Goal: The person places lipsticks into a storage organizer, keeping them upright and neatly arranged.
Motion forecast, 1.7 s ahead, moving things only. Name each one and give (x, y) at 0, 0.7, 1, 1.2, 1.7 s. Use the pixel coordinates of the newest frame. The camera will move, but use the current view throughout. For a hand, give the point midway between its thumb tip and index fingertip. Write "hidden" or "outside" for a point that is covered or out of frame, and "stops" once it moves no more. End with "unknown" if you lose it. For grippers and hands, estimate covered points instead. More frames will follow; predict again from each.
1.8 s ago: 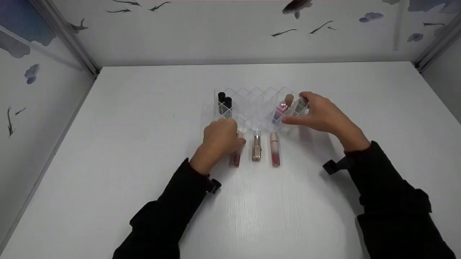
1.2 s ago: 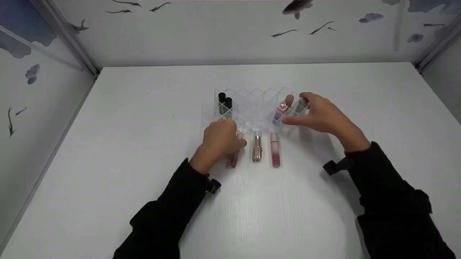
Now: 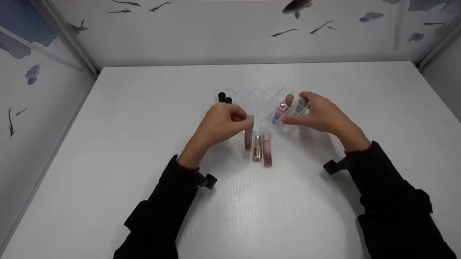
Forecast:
brownish-pink gradient lip gloss tube: (249, 133) (258, 116) (260, 108) stops
left hand: (253, 123) (255, 114) (255, 107) stops
right hand: (294, 109) (293, 102) (280, 109) (276, 116) (275, 122)

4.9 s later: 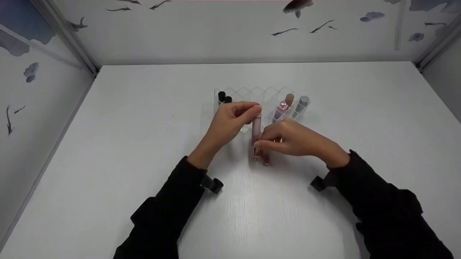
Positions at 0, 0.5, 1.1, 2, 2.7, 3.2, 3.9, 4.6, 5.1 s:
brownish-pink gradient lip gloss tube: (256, 127) (255, 127) (255, 124) (252, 119) (246, 106) (241, 98) (237, 101) (236, 108) (236, 115)
left hand: (263, 109) (263, 110) (261, 108) (257, 104) (247, 91) (246, 89) (244, 92) (244, 98) (242, 104)
right hand: (263, 150) (264, 149) (281, 112) (295, 107) stops

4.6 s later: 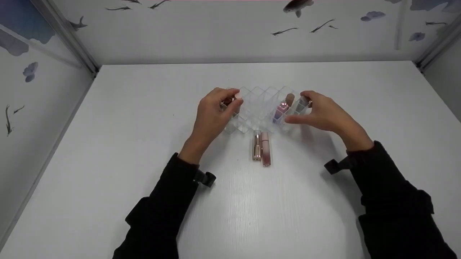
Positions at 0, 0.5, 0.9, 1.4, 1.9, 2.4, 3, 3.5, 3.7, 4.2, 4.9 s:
left hand: (244, 98) (242, 104) (241, 104) (242, 105) (243, 104) (240, 101) (230, 108) stops
right hand: (296, 109) (296, 108) (296, 109) (296, 109) (296, 108) (295, 108) (296, 108) (296, 108) (296, 109) (292, 101) (275, 125)

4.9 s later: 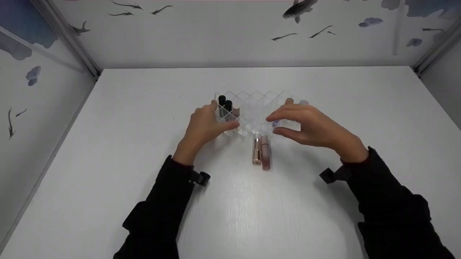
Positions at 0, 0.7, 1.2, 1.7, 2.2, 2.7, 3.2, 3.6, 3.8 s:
rose-pink gradient lip gloss tube: (265, 153) (265, 153) (266, 156) (267, 158) (267, 157) (266, 159) (265, 157) (260, 144) (259, 137)
right hand: (274, 129) (271, 147) (271, 151) (272, 152) (272, 152) (273, 155) (273, 152) (270, 141) (271, 135)

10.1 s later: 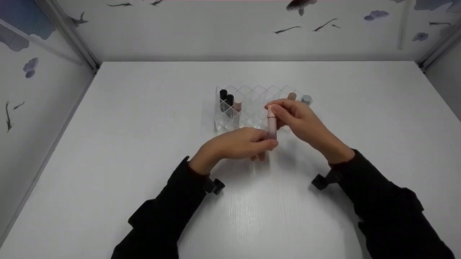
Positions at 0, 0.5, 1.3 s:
left hand: (275, 148) (263, 123) (232, 104)
right hand: (272, 110) (276, 105) (279, 103)

